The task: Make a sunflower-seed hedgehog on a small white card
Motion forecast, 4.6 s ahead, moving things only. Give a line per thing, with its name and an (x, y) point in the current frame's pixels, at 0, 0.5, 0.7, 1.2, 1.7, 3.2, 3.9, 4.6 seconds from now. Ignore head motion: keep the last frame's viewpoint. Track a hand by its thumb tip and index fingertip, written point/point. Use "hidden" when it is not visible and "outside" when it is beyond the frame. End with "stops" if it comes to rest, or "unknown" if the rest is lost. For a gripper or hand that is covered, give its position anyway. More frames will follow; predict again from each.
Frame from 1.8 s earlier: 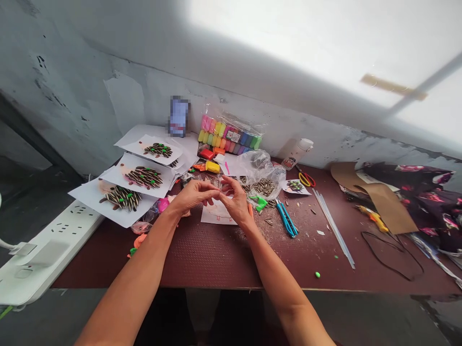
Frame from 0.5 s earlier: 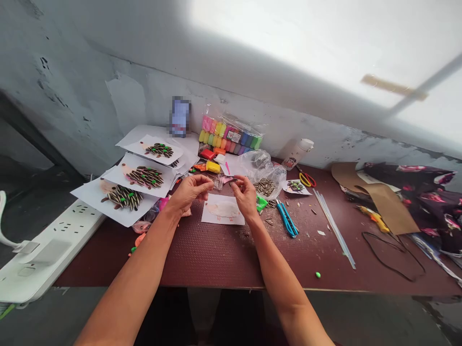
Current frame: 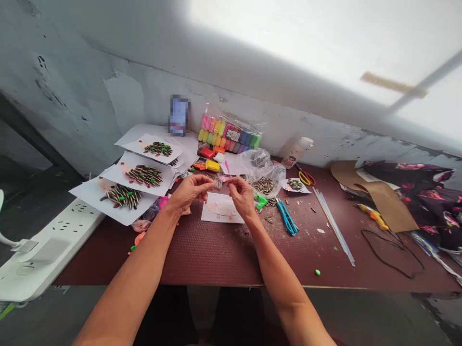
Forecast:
small dark oval clay piece: (214, 184) (215, 184) (217, 186) (219, 188) (219, 190) (209, 176) stops
left hand: (220, 183)/(213, 185) (220, 183)/(213, 187) (222, 186)/(214, 190) (224, 189)/(218, 193) (225, 191)/(218, 195) (208, 179)/(209, 177) (217, 178)/(208, 185) (214, 177)/(210, 179)
right hand: (228, 183)/(225, 183) (221, 188)/(221, 188) (217, 190)/(218, 191) (220, 191)/(218, 192) (221, 192)/(218, 195) (217, 196)/(220, 203) (219, 193)/(221, 198) (222, 203)/(217, 202)

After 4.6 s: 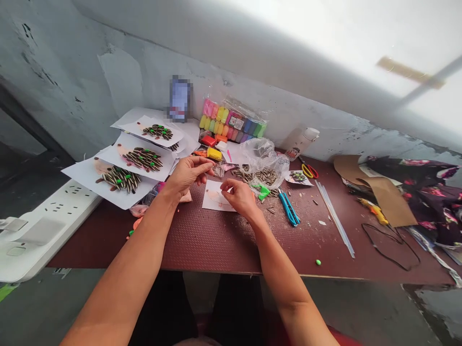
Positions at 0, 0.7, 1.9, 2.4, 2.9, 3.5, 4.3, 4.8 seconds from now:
small dark oval clay piece: (212, 163) hidden hidden hidden hidden (213, 169) (231, 183) (239, 182)
left hand: (218, 163)/(213, 165) (206, 178)/(211, 178) (205, 179)/(210, 180) (205, 179)/(210, 180) (205, 179)/(210, 180) (216, 169)/(213, 174) (238, 182)/(227, 189) (233, 176)/(225, 185)
right hand: (224, 192)/(219, 191) (223, 192)/(220, 192) (220, 193)/(216, 194) (220, 194)/(214, 194) (222, 195)/(213, 194) (229, 185)/(223, 185) (226, 188)/(229, 188) (240, 185)/(236, 185)

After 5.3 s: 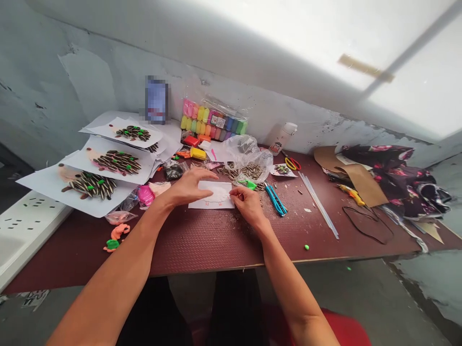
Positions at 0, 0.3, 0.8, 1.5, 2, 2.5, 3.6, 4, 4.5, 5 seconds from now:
left hand: (210, 191)/(218, 180) (216, 202)/(223, 188) (216, 205)/(222, 189) stops

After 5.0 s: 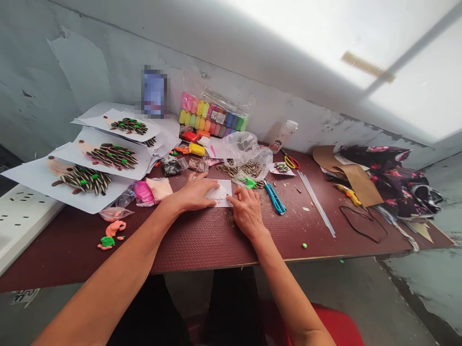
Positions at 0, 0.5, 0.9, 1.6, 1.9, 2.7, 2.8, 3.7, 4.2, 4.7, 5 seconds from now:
small clear bag of brown clay: (198, 164) (198, 164) (198, 164) (198, 164) (198, 164) (198, 164) (198, 164) (197, 161) (220, 170) (224, 174) (220, 172)
left hand: (214, 201)/(219, 189) (214, 202)/(219, 189) (215, 203)/(221, 186) (198, 167)/(203, 168) (190, 168)/(196, 169) (188, 168)/(196, 166) (186, 169)/(195, 165) (190, 161)/(195, 163) (217, 175)/(215, 175) (223, 179)/(222, 175) (219, 172)/(211, 175)
right hand: (233, 200)/(225, 198) (236, 198)/(229, 195) (238, 199)/(229, 194) (234, 171)/(228, 172) (231, 174)/(226, 177) (229, 178)/(223, 178) (228, 177)/(222, 178) (222, 178)/(219, 181) (225, 172)/(224, 168) (230, 173)/(226, 173) (231, 174)/(223, 173)

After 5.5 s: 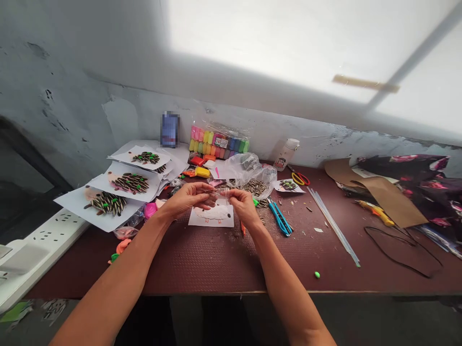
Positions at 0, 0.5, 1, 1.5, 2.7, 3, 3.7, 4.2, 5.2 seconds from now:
small clear bag of brown clay: (216, 196) (212, 197) (211, 198) (211, 199) (212, 199) (212, 198) (205, 195) (185, 188) (173, 187)
left hand: (214, 196)/(214, 191) (215, 192)/(214, 197) (214, 194)/(213, 191) (216, 198)/(210, 192) (218, 200)/(212, 195) (217, 200)/(212, 193) (213, 196)/(206, 188) (182, 187)/(186, 181) (215, 191)/(211, 196)
right hand: (229, 199)/(220, 197) (222, 197)/(216, 192) (217, 196)/(215, 197) (215, 198)/(215, 199) (213, 200)/(212, 201) (215, 199)/(212, 200) (218, 197)/(216, 198) (223, 192)/(220, 193) (216, 196)/(220, 189)

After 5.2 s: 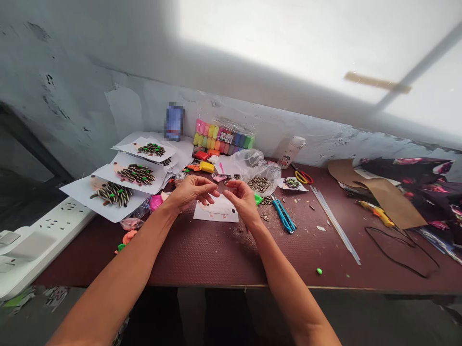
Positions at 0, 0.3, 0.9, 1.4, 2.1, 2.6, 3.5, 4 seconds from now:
small brown clay piece: (224, 189) (224, 190) (221, 193) (220, 193) (214, 191) (223, 192) (220, 194) (216, 211)
left hand: (222, 186)/(217, 191) (223, 188)/(218, 192) (225, 190)/(230, 196) (213, 171)/(230, 195) (219, 175)/(233, 202) (226, 195)/(223, 198) (224, 195)/(221, 202) (209, 182)/(205, 186)
right hand: (222, 191)/(226, 184) (228, 190)/(224, 194) (218, 192)/(222, 183) (219, 192)/(225, 182) (219, 192)/(222, 186) (222, 190)/(224, 192) (219, 193)/(219, 192) (216, 209)/(215, 213)

